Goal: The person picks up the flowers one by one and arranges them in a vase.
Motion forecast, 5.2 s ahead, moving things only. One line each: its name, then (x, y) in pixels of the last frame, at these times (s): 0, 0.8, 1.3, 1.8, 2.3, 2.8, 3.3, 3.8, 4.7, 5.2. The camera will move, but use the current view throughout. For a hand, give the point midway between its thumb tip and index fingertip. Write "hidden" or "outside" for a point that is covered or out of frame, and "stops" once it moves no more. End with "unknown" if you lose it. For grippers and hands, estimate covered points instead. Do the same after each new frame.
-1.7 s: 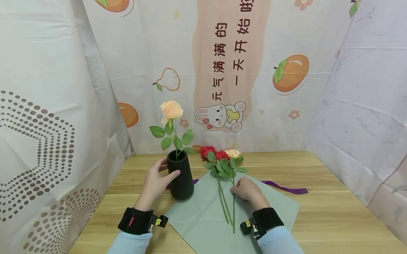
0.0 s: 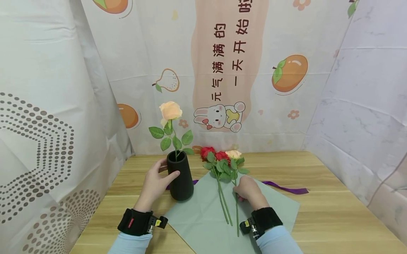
peach rose with leafy stem: (236, 184) (236, 184) (237, 184) (237, 182) (237, 174) (241, 169) (243, 165) (244, 162) (244, 159) (242, 158)
right hand: (241, 194) (239, 191) (241, 189) (239, 186) (241, 177) (245, 169) (247, 166) (246, 164) (247, 161) (245, 160)

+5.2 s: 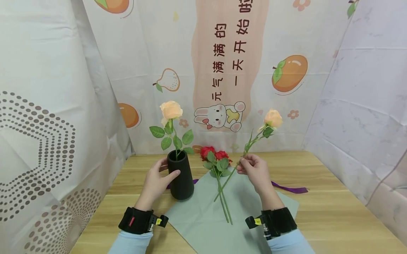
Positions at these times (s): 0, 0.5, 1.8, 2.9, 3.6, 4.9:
peach rose with leafy stem: (242, 158) (240, 154) (235, 136) (228, 124) (223, 117) (216, 110)
right hand: (245, 160) (242, 155) (238, 135) (231, 123) (225, 116) (217, 111)

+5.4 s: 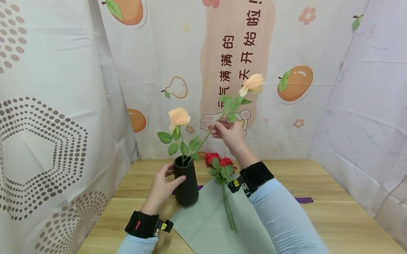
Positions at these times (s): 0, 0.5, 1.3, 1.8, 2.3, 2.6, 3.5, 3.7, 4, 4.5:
peach rose with leafy stem: (219, 121) (216, 125) (209, 132) (204, 136) (198, 140) (196, 142) (195, 151) stops
right hand: (220, 122) (217, 127) (210, 133) (204, 139) (198, 144) (196, 149) (193, 158) (197, 158) (204, 151) (195, 152)

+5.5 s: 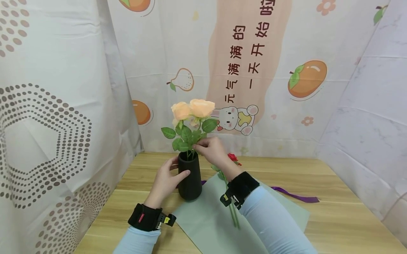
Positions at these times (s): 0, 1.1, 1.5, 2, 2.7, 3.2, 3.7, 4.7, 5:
right hand: (197, 149) (198, 152) (207, 147) (220, 144) (227, 154) (228, 163) (231, 175) (230, 186) (232, 186)

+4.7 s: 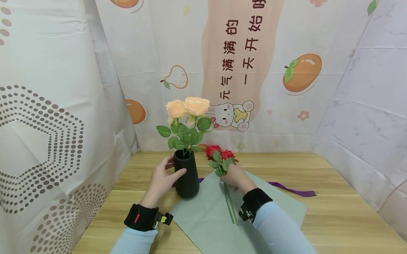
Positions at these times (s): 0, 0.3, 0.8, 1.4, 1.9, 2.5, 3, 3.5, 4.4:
red rose with leafy stem: (225, 183) (225, 183) (225, 183) (227, 183) (227, 182) (229, 176) (229, 169) (228, 162) (227, 146)
right hand: (228, 183) (229, 183) (230, 183) (230, 183) (230, 182) (233, 175) (233, 167) (232, 161) (230, 146)

